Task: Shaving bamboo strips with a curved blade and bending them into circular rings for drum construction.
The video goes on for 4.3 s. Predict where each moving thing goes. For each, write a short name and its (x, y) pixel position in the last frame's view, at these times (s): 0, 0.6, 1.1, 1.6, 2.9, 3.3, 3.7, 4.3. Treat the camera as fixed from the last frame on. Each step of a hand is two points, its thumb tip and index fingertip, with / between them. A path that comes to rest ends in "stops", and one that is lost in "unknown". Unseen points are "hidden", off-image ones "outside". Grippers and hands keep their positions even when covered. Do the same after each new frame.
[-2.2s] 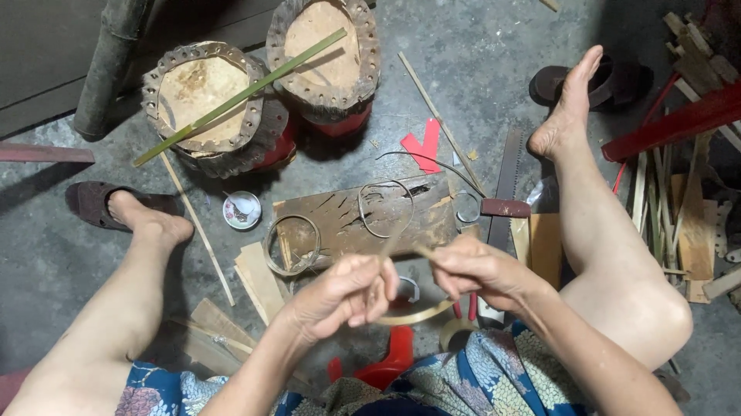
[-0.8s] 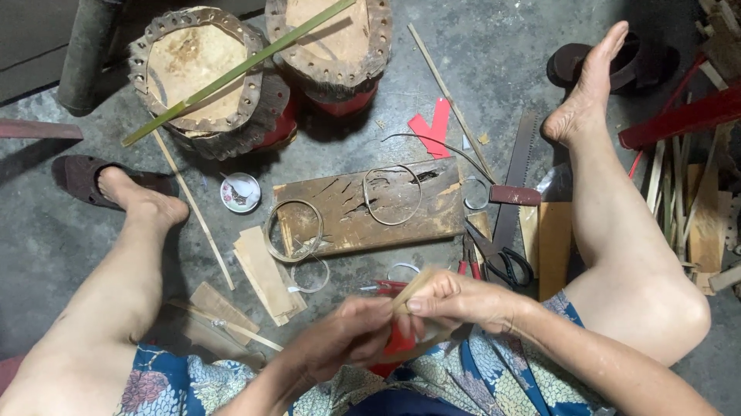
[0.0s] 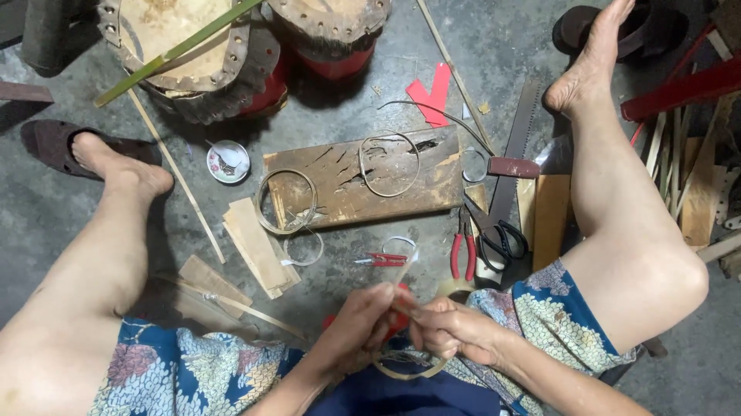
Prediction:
thin pale flexible bamboo strip: (410, 376) (402, 391) (410, 398) (416, 351) (394, 158) (381, 183) (368, 182) (369, 184)
left hand: (390, 285)/(416, 307) (397, 312)/(421, 329) (415, 325)/(431, 351) (422, 339)/(430, 357) (367, 180)/(379, 210) (366, 176)/(382, 181) (362, 171)/(352, 160) (368, 180)/(356, 161)
right hand: (413, 317)/(423, 344) (410, 328)/(414, 331) (422, 362)/(419, 292) (417, 371)/(428, 320) (433, 160)/(433, 177) (418, 156)/(420, 166) (419, 155)/(419, 162) (415, 155)/(415, 154)

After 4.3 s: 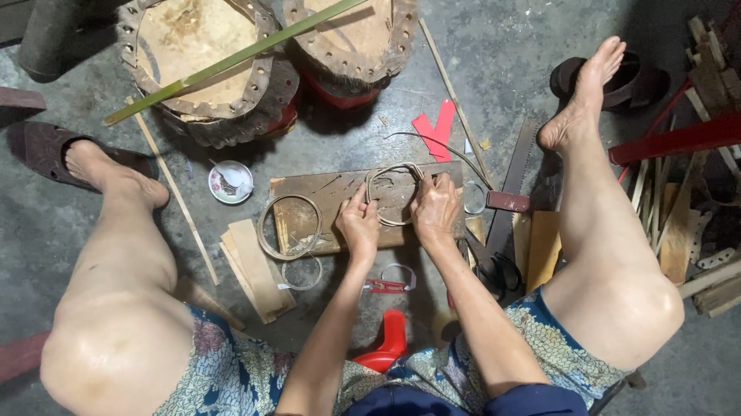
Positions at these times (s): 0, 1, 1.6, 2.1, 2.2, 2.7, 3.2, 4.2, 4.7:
thin pale flexible bamboo strip: (376, 210) (378, 212) (378, 215) (385, 243) (385, 246) (375, 196) (388, 161) (321, 207) (352, 238)
left hand: (374, 205)/(364, 186) (377, 205)/(369, 188) (375, 205)/(369, 189) (395, 181)/(400, 167) (394, 182)/(403, 172) (388, 210)/(363, 195) (414, 199)/(422, 191) (428, 222)/(437, 225) (498, 300)/(497, 294)
right hand: (425, 186)/(425, 185) (420, 189)/(426, 172) (421, 185)/(423, 170) (414, 190)/(413, 184) (412, 194)/(414, 192) (430, 191)/(434, 199) (402, 206)/(410, 211) (455, 198)/(443, 225) (402, 130)/(372, 134)

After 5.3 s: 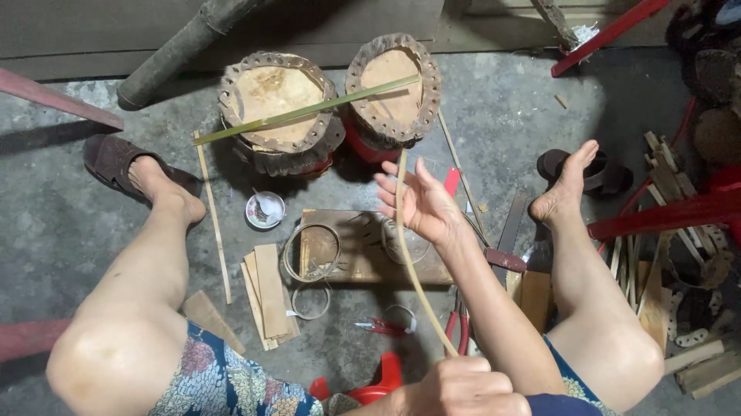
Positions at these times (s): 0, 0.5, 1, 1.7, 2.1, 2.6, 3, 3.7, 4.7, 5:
thin pale flexible bamboo strip: (408, 257) (413, 236) (368, 211) (366, 278) (402, 212) (411, 235) (429, 238) (420, 237) (420, 251) (421, 251)
left hand: outside (481, 312)/(461, 328) (459, 270)/(443, 277) (428, 254)/(436, 262) (436, 261)/(448, 265) (438, 251)/(456, 254) (437, 250)/(454, 246) (433, 245)/(454, 247) (431, 251)/(424, 276) (433, 250)/(427, 275)
right hand: (419, 157)/(387, 166) (565, 151)/(558, 159) (476, 251)/(457, 230) (446, 314)/(428, 324) (469, 256)/(458, 256) (449, 280)/(438, 284) (456, 275)/(448, 278) (455, 278)/(443, 280) (444, 282)/(430, 284) (446, 280)/(431, 282)

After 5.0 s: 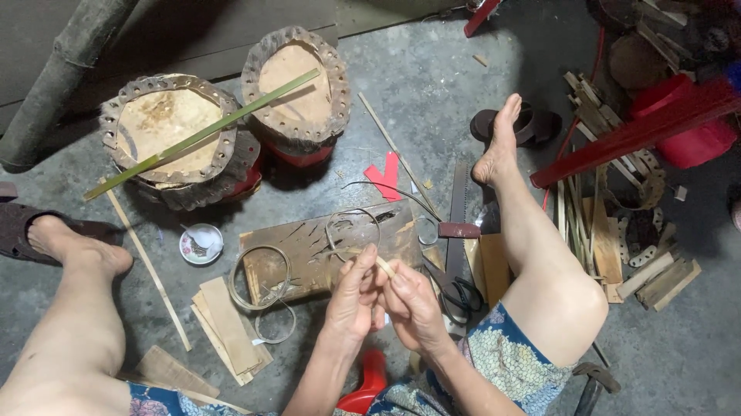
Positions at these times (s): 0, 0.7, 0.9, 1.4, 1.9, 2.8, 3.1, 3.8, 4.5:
thin pale flexible bamboo strip: (361, 253) (332, 254) (314, 256) (250, 188) (297, 113) (473, 238) (408, 255) (390, 256) (398, 286)
left hand: (374, 249)/(374, 276) (351, 258)/(356, 281) (342, 262)/(357, 277) (346, 257)/(362, 265) (372, 260)/(386, 266) (345, 265)/(344, 248) (346, 249)/(379, 239) (332, 262)/(377, 266) (347, 283)/(374, 314)
right hand: (390, 278)/(377, 284) (371, 298)/(363, 304) (366, 297)/(372, 309) (354, 288)/(346, 286) (372, 288)/(364, 266) (478, 238)/(476, 232) (451, 249)/(440, 248) (456, 230)/(439, 250) (438, 235)/(436, 267)

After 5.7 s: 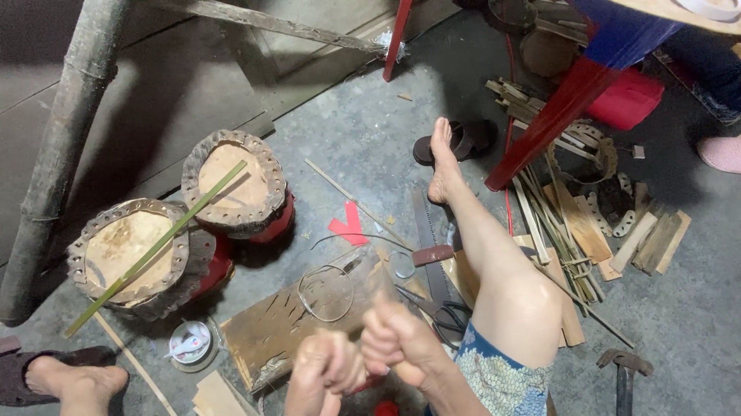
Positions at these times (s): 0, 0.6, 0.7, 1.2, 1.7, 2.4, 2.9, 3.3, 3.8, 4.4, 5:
thin pale flexible bamboo strip: (361, 364) (339, 361) (335, 374) (371, 329) (375, 342) (361, 335) (375, 377) (328, 330) (335, 341) (329, 379) (318, 375)
left hand: (315, 331)/(327, 377) (236, 349)/(281, 378) (232, 353)/(275, 383) (252, 352)/(304, 355) (250, 378)/(309, 394) (260, 368)/(318, 375) (301, 336)/(322, 385) (241, 355)/(278, 344) (247, 370)/(306, 384) (236, 350)/(280, 382) (204, 375)/(256, 397)
right hand: (381, 291)/(395, 339) (401, 284)/(401, 337) (386, 296)/(393, 348) (442, 266)/(431, 307) (445, 263)/(442, 300) (422, 264)/(419, 298) (401, 280)/(414, 326) (399, 275)/(386, 296) (396, 286)/(384, 297) (377, 345)/(372, 382) (415, 304)/(403, 351)

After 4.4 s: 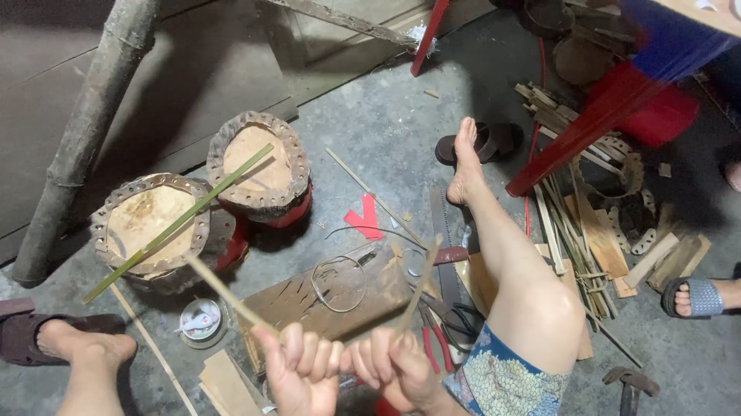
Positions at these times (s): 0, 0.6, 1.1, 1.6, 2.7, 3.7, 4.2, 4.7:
thin pale flexible bamboo strip: (344, 370) (334, 365) (309, 370) (279, 370) (300, 356) (290, 381) (310, 377) (332, 390)
left hand: (252, 332)/(293, 369) (220, 355)/(269, 381) (187, 384)/(252, 405) (173, 382)/(235, 401) (203, 374)/(255, 391) (165, 395)/(224, 407) (199, 370)/(252, 404) (274, 367)/(271, 383)
right hand: (397, 340)/(388, 377) (437, 303)/(421, 349) (421, 286)/(408, 328) (398, 283)/(383, 320) (393, 299)/(367, 322) (448, 296)/(420, 330) (436, 270)/(424, 319) (402, 292)/(406, 339)

